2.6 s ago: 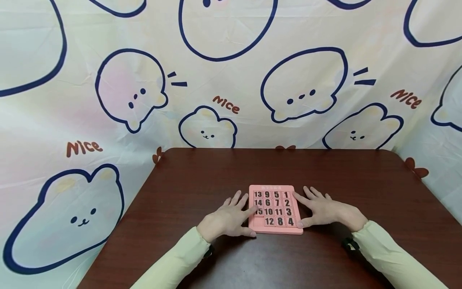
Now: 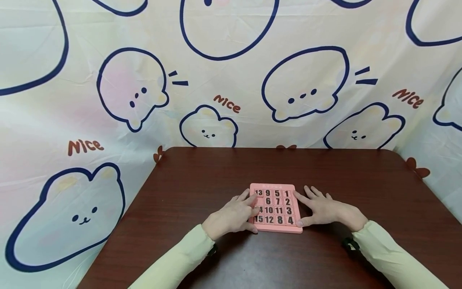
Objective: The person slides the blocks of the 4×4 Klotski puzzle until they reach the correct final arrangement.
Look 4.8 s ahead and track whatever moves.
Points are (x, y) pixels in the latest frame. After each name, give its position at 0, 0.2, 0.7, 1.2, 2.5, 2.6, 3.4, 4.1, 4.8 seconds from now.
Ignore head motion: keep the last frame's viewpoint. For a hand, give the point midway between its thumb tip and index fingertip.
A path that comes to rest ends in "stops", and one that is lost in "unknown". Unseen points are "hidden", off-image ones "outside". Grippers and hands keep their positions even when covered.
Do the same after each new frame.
left hand: (254, 222) (255, 219) (254, 207) unknown

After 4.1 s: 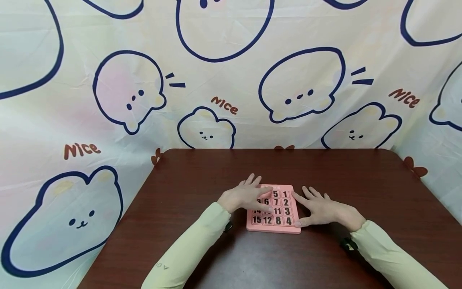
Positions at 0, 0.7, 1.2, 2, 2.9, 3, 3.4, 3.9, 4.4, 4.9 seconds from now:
pink tile number 5: (276, 194) (275, 194) hidden hidden hidden hidden (266, 193) stops
pink tile number 1: (285, 194) (285, 194) (285, 194) (285, 194) (280, 194) (280, 194) (278, 194) stops

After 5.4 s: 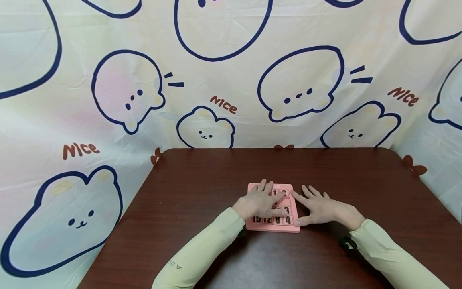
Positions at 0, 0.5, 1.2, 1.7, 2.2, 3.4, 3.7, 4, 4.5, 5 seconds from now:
pink tile number 4: (288, 220) (288, 220) (288, 220) (288, 220) (288, 220) (287, 212) stops

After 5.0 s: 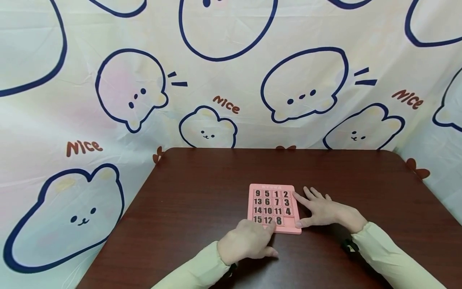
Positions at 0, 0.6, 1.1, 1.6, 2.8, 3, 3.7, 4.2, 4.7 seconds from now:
pink tile number 8: (279, 221) (289, 221) stops
pink tile number 12: (268, 220) (268, 220) (268, 220) (268, 220) (274, 220) (278, 220) stops
left hand: (274, 240) (284, 242) (281, 246) (260, 234) (272, 237) (276, 237) (255, 229) (252, 232) unknown

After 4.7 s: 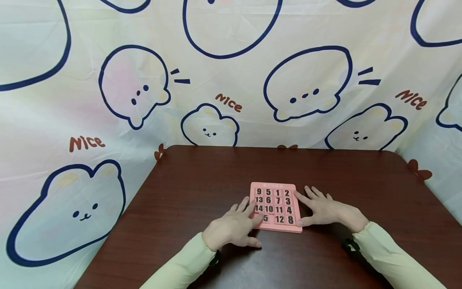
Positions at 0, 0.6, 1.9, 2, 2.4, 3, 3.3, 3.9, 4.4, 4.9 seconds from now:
pink tile number 14: (259, 209) (259, 209) (259, 217) stops
pink tile number 13: (259, 200) (259, 200) (259, 200) (259, 200) (259, 200) (259, 199) (259, 200) (259, 209) stops

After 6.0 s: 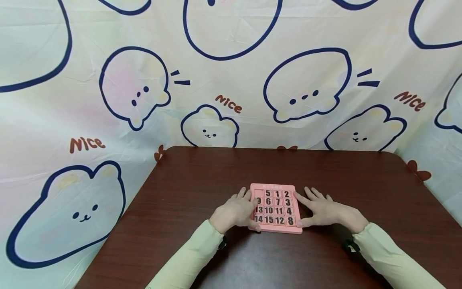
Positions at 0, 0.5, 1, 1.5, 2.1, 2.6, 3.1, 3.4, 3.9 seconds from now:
left hand: (255, 214) (263, 204) (269, 203) (264, 204) unknown

